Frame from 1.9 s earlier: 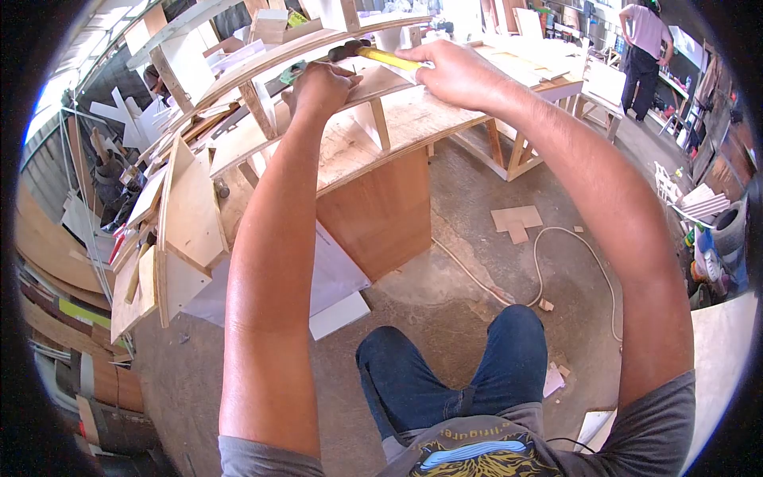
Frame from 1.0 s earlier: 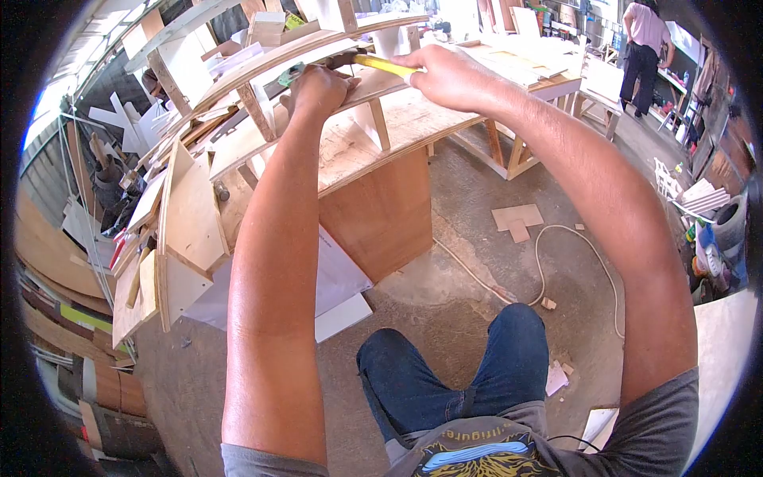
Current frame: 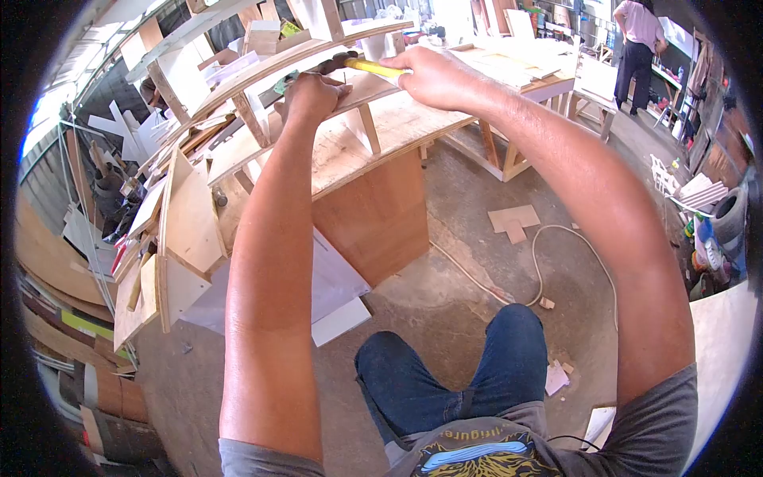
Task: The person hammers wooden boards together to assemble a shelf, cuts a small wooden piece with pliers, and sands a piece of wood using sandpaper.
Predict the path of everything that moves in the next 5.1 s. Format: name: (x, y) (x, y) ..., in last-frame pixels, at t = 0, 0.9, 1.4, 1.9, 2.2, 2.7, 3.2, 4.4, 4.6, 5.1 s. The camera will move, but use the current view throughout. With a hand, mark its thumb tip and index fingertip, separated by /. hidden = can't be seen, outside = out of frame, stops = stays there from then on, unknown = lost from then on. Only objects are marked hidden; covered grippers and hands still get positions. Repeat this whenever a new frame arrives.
left hand: (349, 88)/(336, 89) (349, 89)/(329, 88) (373, 128)/(326, 102) (374, 131)/(326, 110) (373, 130)/(325, 112) (372, 132)/(324, 113) (372, 130)/(326, 104) stops

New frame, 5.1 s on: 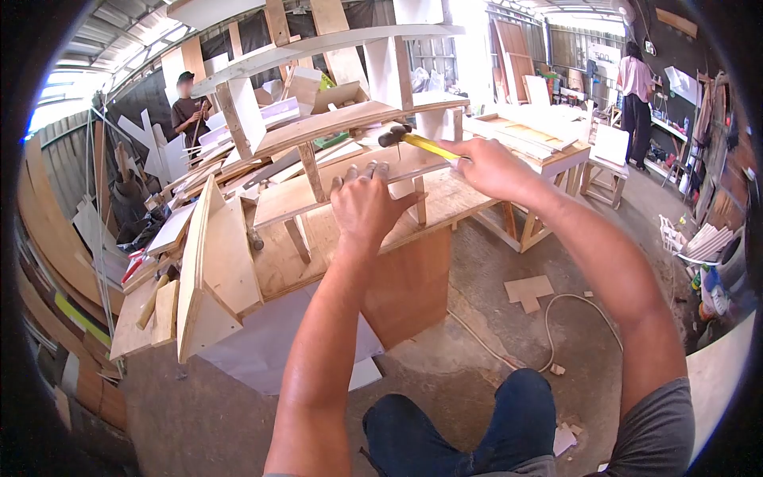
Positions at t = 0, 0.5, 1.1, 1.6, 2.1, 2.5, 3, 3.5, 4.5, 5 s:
yellow-handled claw hammer: (423, 144) (426, 148) (413, 133) (419, 123) (419, 124) (425, 128) stops
left hand: (423, 199)/(381, 167) (423, 198)/(381, 167) (424, 199)/(382, 167) (424, 200)/(379, 172) (424, 199)/(380, 168) (435, 189)/(383, 175) (434, 186)/(388, 146) stops
right hand: (459, 158)/(438, 139) (464, 158)/(444, 143) (442, 140)/(428, 133) (437, 130)/(420, 122) (438, 131)/(426, 125) (452, 138)/(433, 129) (464, 146)/(440, 138) (459, 146)/(437, 140) (458, 145)/(435, 133) (461, 148)/(439, 134)

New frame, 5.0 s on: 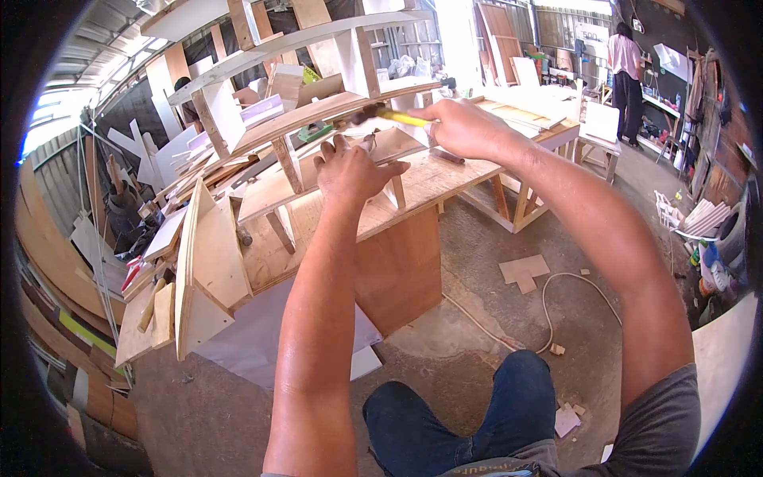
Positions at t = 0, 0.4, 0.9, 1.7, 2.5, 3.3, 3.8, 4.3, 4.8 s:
left hand: (406, 171)/(365, 138) (406, 169)/(363, 140) (407, 171)/(356, 156) (406, 178)/(356, 176) (409, 175)/(355, 172) (407, 176)/(354, 172) (404, 174)/(357, 172) (404, 176)/(358, 167) (407, 176)/(353, 159)

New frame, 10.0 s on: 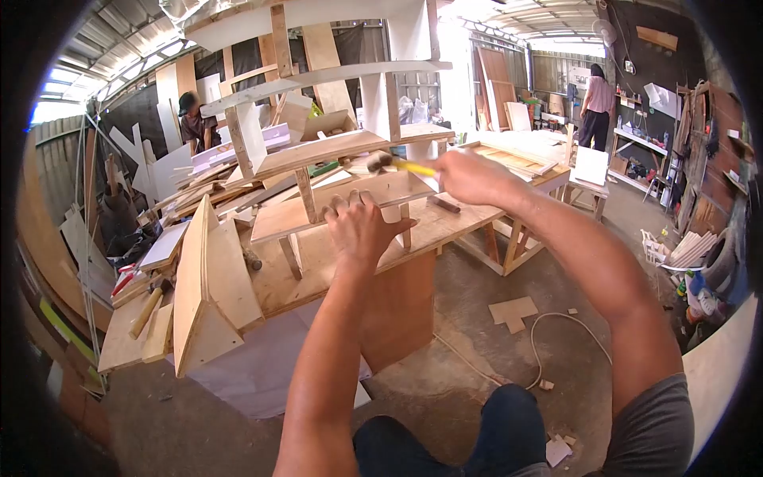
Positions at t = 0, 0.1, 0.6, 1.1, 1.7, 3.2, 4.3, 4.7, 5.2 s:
yellow-handled claw hammer: (409, 167) (409, 162) (410, 159) (406, 173) (410, 183) (435, 253) stops
dark sandpaper block: (444, 204) (444, 204) (444, 204) (444, 204) (444, 204) (444, 204) (445, 170) (402, 171) (378, 174)
left hand: (411, 224)/(363, 204) (411, 226)/(364, 207) (413, 226)/(363, 205) (414, 227)/(362, 208) (414, 225)/(363, 208) (441, 223)/(434, 234) (443, 149)/(444, 159) (394, 175)/(392, 184) (390, 176)/(389, 187)
right hand: (434, 175)/(420, 167) (439, 178)/(429, 170) (433, 173)/(419, 154) (434, 184)/(423, 172) (439, 198)/(427, 185) (452, 211)/(443, 209) (450, 169)/(449, 171) (413, 164)/(406, 168) (383, 171)/(379, 172)

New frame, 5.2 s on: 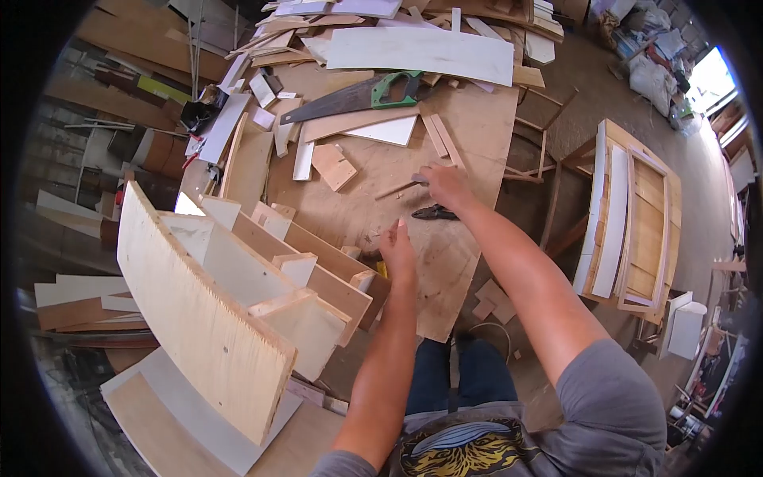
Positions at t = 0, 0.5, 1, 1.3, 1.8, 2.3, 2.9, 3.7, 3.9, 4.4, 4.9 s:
dark sandpaper block: (422, 179) (481, 308) (378, 471) outside (202, 465) (155, 399) (123, 322) (115, 228) (125, 202) (192, 179) (194, 188)
short thin plywood strip: (399, 188) (449, 284) (380, 454) outside (216, 463) (165, 405) (129, 326) (122, 228) (134, 202) (169, 159) (185, 138)
left hand: (399, 221)/(400, 219) (452, 292)/(451, 294) (376, 467)/(383, 444) outside/(301, 466) (214, 467)/(224, 458) (161, 407)/(170, 399) (126, 329)/(138, 329) (121, 227)/(130, 237) (132, 200)/(140, 213) (167, 158)/(174, 165) (184, 142)/(193, 135)
right hand: (426, 183)/(425, 178) (473, 315)/(480, 310) outside/(368, 462) outside (203, 470)/(198, 463) (154, 400)/(151, 394) (120, 321)/(122, 316) (116, 230)/(116, 222) (126, 204)/(126, 196) (190, 178)/(195, 175) (198, 165)/(205, 163)

